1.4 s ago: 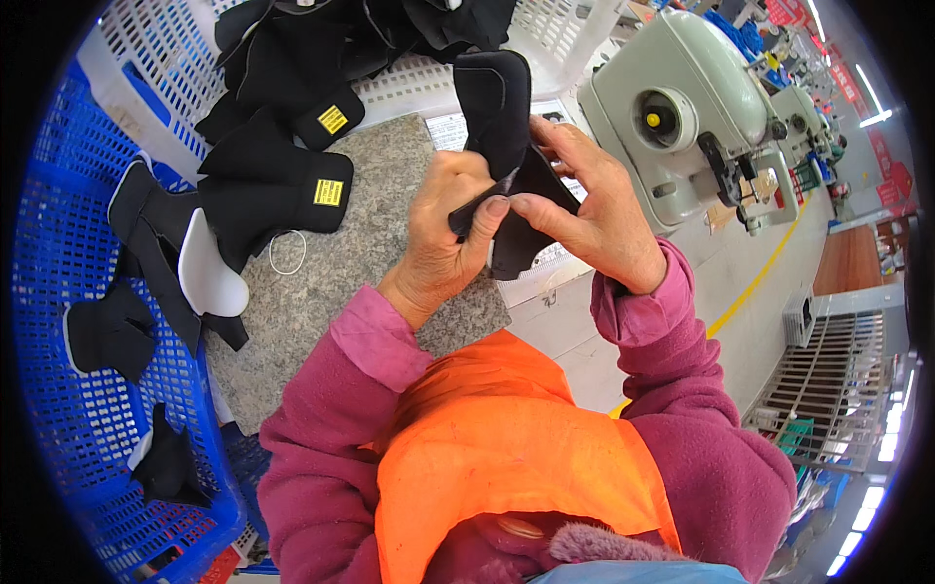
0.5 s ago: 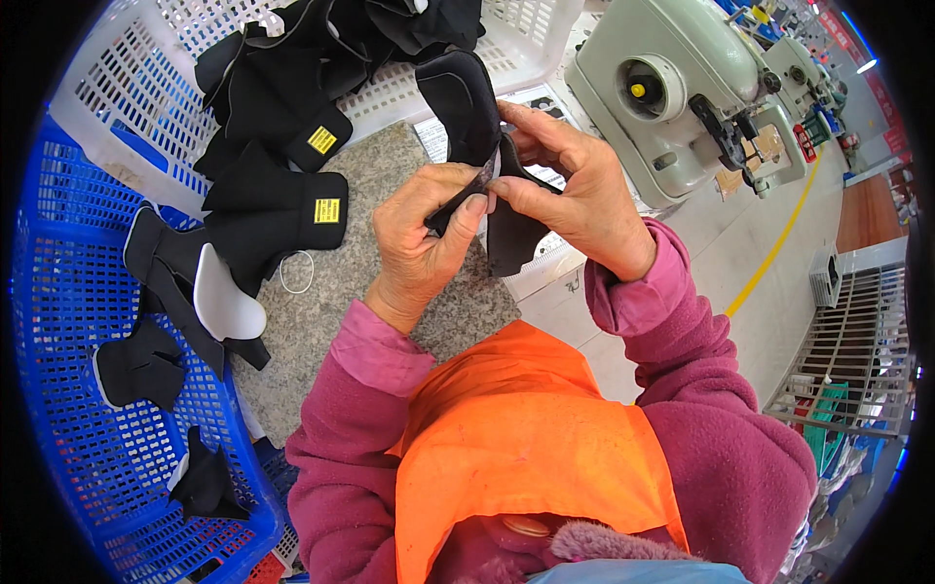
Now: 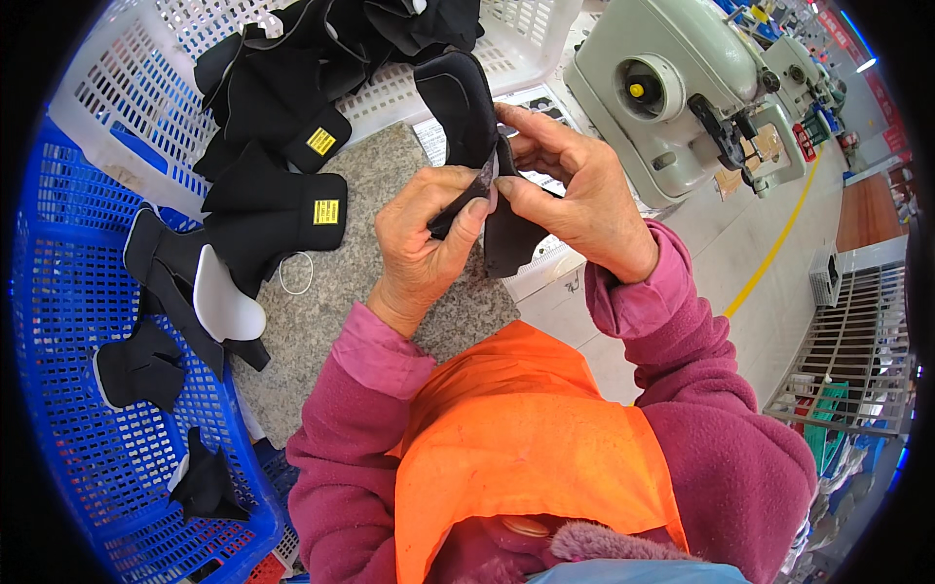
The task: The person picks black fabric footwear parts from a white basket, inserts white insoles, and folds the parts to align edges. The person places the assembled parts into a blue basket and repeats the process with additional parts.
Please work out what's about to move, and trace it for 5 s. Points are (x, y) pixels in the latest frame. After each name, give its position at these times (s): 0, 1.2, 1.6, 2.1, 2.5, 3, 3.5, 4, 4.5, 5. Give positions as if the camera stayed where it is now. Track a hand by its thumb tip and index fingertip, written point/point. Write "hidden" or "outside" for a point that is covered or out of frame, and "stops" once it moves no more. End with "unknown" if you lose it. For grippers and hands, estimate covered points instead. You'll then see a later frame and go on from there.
black fabric footwear part: (479, 150) (479, 146) (472, 153) (460, 144) (461, 139) (460, 134) (462, 135) (466, 137) (461, 129) (485, 138)
left hand: (492, 203)/(484, 193) (484, 202)/(485, 190) (506, 269)/(520, 272) outside/(423, 7) outside/(450, 63) outside/(447, 67) outside/(446, 66) (445, 2)/(452, 63) (402, 13)/(461, 59) (433, 56)/(456, 94)
right hand: (505, 185)/(496, 111) (518, 185)/(504, 106) (528, 182)/(506, 112) (494, 171)/(530, 162) (485, 167)/(518, 177) (480, 165)/(515, 178) (483, 165)/(521, 179) (488, 176)/(528, 191) (484, 175)/(525, 188) (485, 204)/(508, 216)

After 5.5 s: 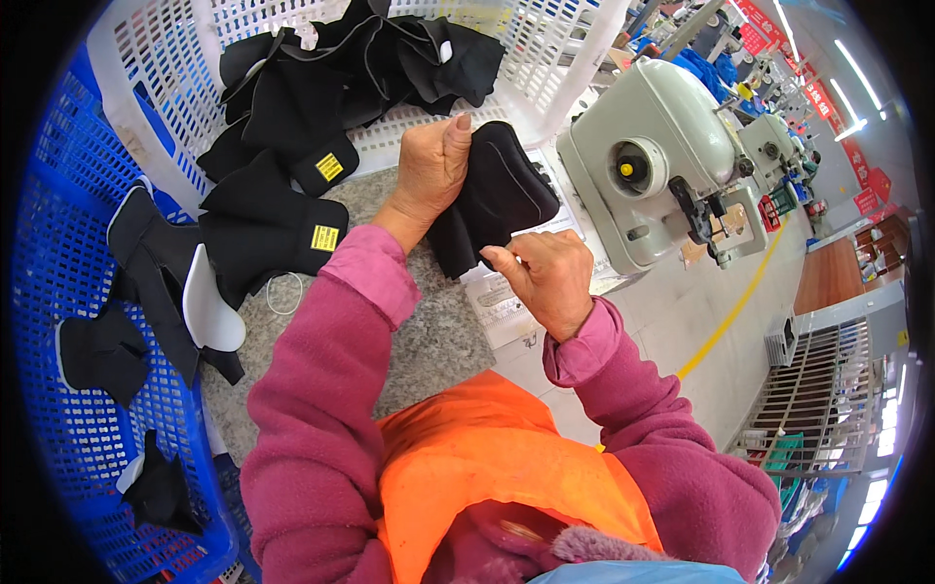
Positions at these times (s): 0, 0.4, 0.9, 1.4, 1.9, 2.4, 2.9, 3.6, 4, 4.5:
left hand: (469, 116)/(453, 148) (475, 119)/(454, 149) (488, 114)/(466, 139) (485, 121)/(464, 145) (469, 105)/(477, 137) (455, 116)/(468, 160) (443, 116)/(464, 158) (449, 128)/(458, 135) (445, 122)/(440, 151) (446, 33)/(472, 108)
right hand: (483, 261)/(517, 268) (523, 266)/(543, 260) (510, 210)/(539, 213) (504, 209)/(532, 222) (514, 177)/(547, 197) (505, 219)/(526, 209) (497, 256)/(525, 246) (489, 251)/(518, 278) (485, 258)/(513, 282) (492, 251)/(524, 276)

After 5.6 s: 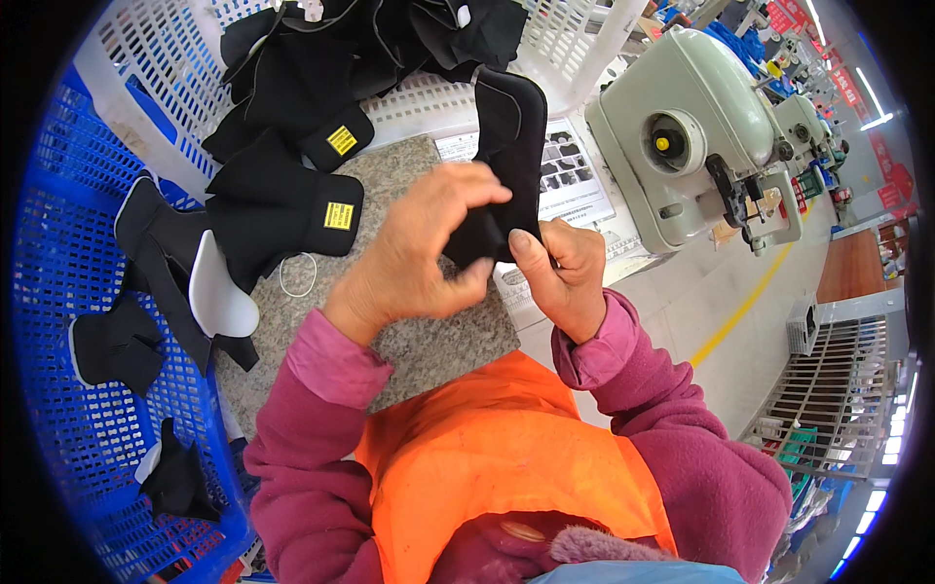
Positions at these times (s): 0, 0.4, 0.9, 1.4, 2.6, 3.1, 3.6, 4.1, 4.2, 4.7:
left hand: (483, 240)/(496, 195) (512, 249)/(515, 232) (505, 242)/(506, 229) (513, 233)/(509, 223) (493, 243)/(497, 224) (483, 240)/(483, 234) (485, 257)/(501, 255) (481, 249)/(499, 252) (485, 246)/(505, 249) (513, 261)/(530, 261)
right hand: (509, 235)/(543, 267) (514, 245)/(540, 280) (529, 283)/(529, 322) (545, 78)/(520, 52) (528, 232)/(542, 176) (515, 218)/(530, 172) (524, 229)/(542, 175) (543, 235)/(548, 232) (540, 240)/(545, 237) (538, 225)/(566, 237)

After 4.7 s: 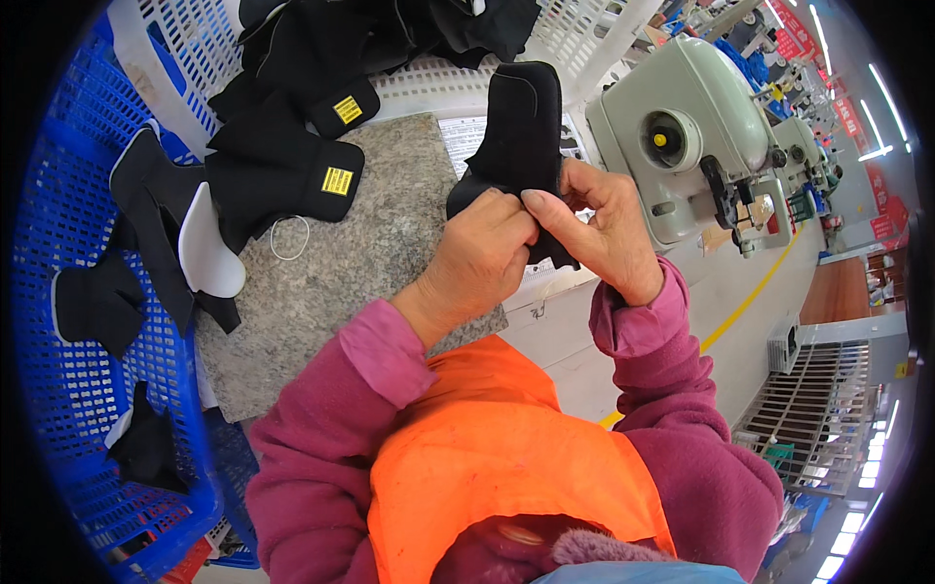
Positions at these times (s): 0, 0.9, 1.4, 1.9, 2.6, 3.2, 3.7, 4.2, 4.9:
black fabric footwear part: (519, 158) (549, 120) (533, 147) (529, 147) (525, 143) (516, 143) (519, 145) (507, 144) (521, 137)
left hand: (508, 236)/(527, 236) (512, 47)/(522, 74) (506, 60)/(512, 89) (503, 73)/(490, 102) (494, 65)/(486, 85) (485, 68)/(475, 103) (475, 71)/(465, 107) (469, 98)/(446, 85) (484, 203)/(504, 187)
right hand: (538, 198)/(563, 214) (548, 195)/(599, 131) (511, 213)/(544, 175) (526, 191)/(533, 177) (523, 177)/(522, 159) (526, 166)/(532, 184) (525, 165)/(535, 182) (515, 172)/(528, 186) (518, 171)/(529, 195)

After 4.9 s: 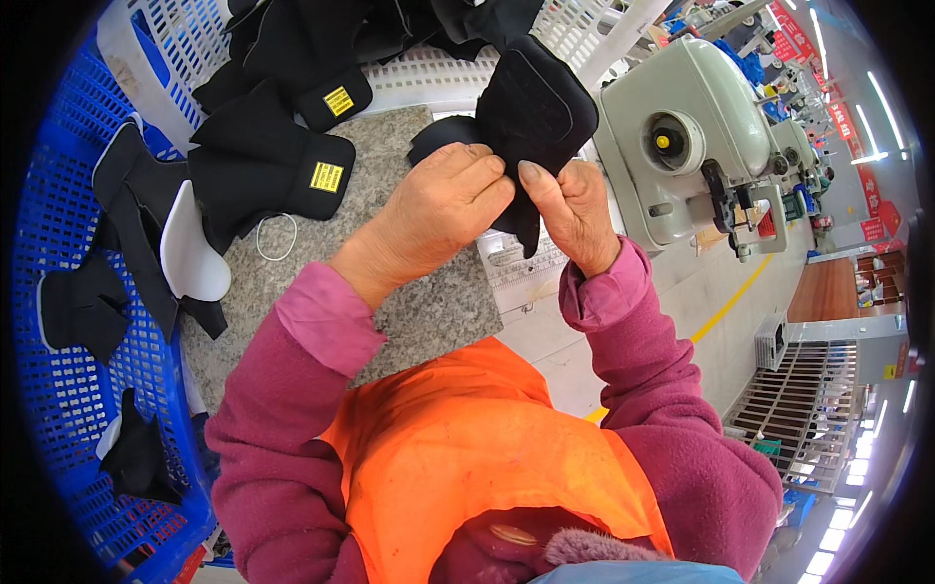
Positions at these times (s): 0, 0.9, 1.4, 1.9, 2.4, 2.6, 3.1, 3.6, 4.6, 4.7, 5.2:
black fabric footwear part: (523, 134) (529, 142) (529, 133) (528, 140) (524, 147) (547, 144) (537, 132) (523, 124) (510, 137) (516, 139) (526, 505)
left hand: (482, 203)/(504, 187) (507, 201)/(512, 200) (509, 199)/(522, 193) (500, 247)/(505, 243) (463, 55)/(467, 49) (486, 16)/(488, 8) (485, 100)/(480, 72) (505, 171)/(548, 128) (474, 67)/(483, 54) (516, 44)/(524, 47) unknown
right hand: (519, 171)/(529, 195) (550, 181)/(587, 165) (524, 142)/(546, 84) (536, 188)/(570, 102) (642, 93)/(604, 37) (605, 39)/outside (495, 92)/(502, 41) (580, 52)/(533, 15) (543, 120)/(558, 56) (538, 103)/(562, 46) unknown

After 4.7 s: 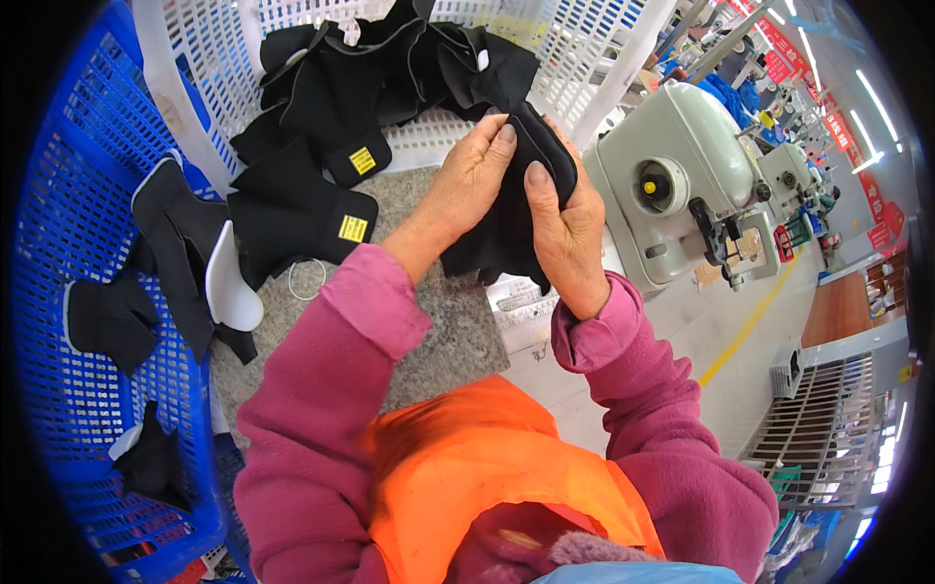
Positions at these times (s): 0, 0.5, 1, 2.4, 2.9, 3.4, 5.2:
black fabric footwear part: (514, 197) (479, 376) (392, 374) (413, 369) stops
left hand: (511, 115)/(519, 115) (121, 61)/(332, 6) (320, 318)/(352, 308) (386, 314)/(391, 265) (393, 323)/(391, 265) (418, 345)/(390, 267) unknown
right hand: (528, 167)/(548, 114) (615, 44)/outside (407, 360)/(383, 295) (462, 373)/(435, 325) (456, 360)/(440, 337) (461, 344)/(419, 311) (443, 367)/(441, 360)

